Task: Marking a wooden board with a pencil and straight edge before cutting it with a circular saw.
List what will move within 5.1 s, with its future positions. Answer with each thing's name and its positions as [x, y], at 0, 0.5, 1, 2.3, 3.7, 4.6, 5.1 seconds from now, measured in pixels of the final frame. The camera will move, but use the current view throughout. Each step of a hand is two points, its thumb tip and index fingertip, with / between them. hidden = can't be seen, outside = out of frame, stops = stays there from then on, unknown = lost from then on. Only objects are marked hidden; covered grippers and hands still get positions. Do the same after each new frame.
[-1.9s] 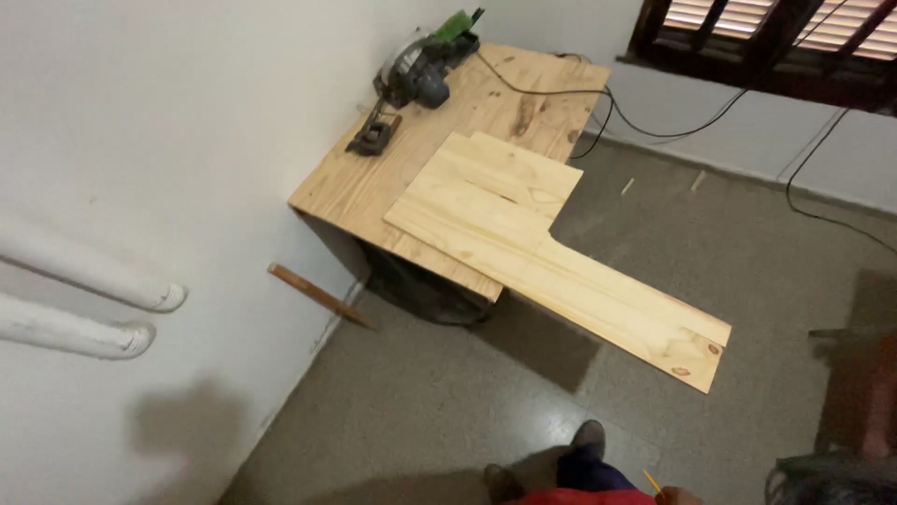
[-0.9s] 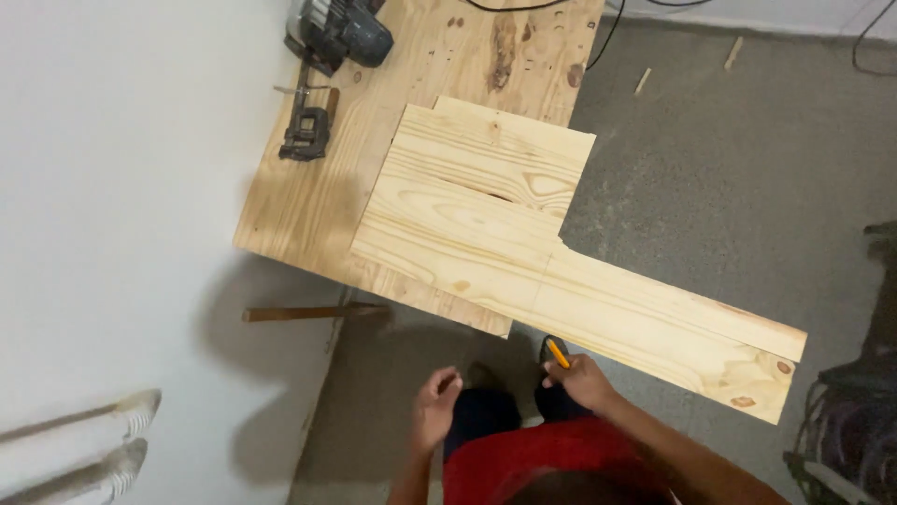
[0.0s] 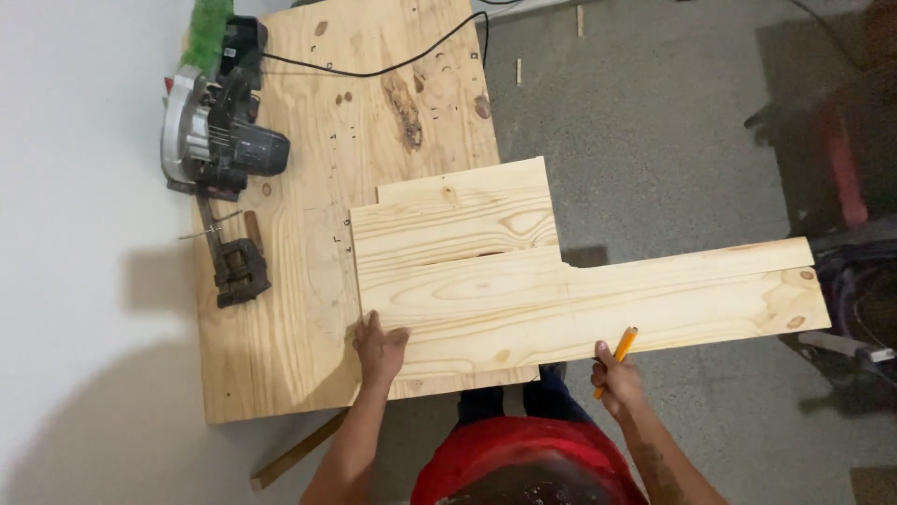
orange pencil: [617, 361] [619, 359] [645, 350] [770, 351] [744, 409] [312, 349] [291, 341]
left hand: [406, 328]/[371, 314] [388, 329]/[363, 310] [385, 327]/[365, 312] [370, 346]/[359, 340] unknown
right hand: [599, 341]/[611, 357] [600, 353]/[591, 352] [624, 341]/[612, 345] [765, 323]/[755, 330] [733, 405]/[729, 415] [488, 429]/[493, 411] [585, 480]/[594, 475]

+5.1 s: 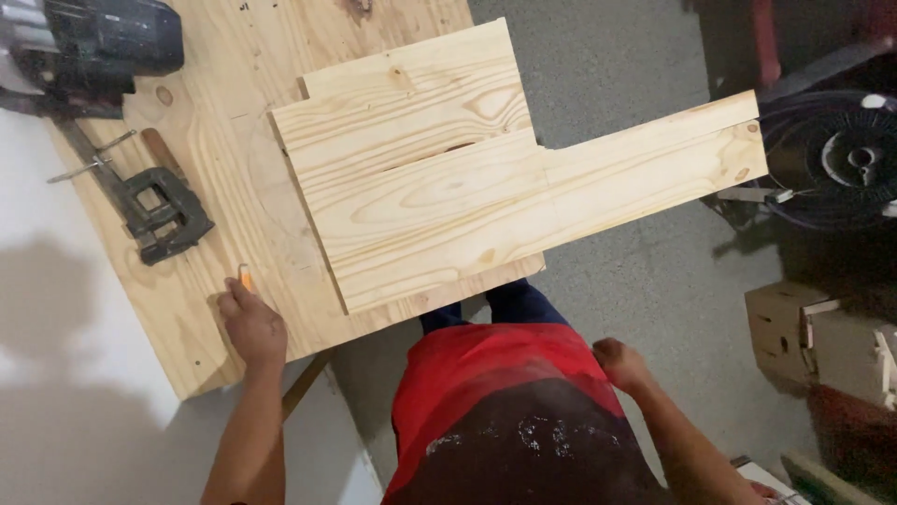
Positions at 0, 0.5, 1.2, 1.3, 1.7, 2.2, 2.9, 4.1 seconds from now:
orange pencil: [248, 286] [243, 289] [247, 305] stops
wooden straight edge with red side: [306, 382] [306, 382] [303, 373] [306, 371] [315, 353] [342, 362] [475, 367] [462, 135]
left hand: [256, 298]/[231, 279] [253, 296]/[216, 283] [303, 453]/[299, 450] [298, 447]/[290, 437] [288, 436]/[273, 410] [348, 412]/[341, 414] [519, 453]/[505, 432] [543, 170]/[490, 114]
right hand: [588, 353]/[592, 348] [588, 388]/[589, 380] [605, 371]/[604, 371] [604, 384]/[606, 385] [590, 466]/[588, 452] [573, 501]/[571, 486] [599, 426]/[618, 378] [532, 266]/[546, 239]

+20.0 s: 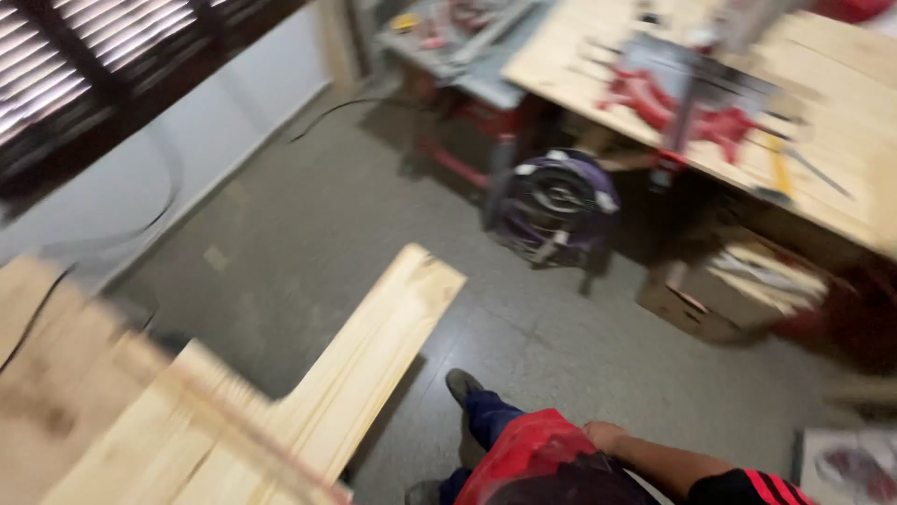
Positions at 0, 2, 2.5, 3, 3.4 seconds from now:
silver caliper: hidden hidden hidden [345, 95] [185, 177]

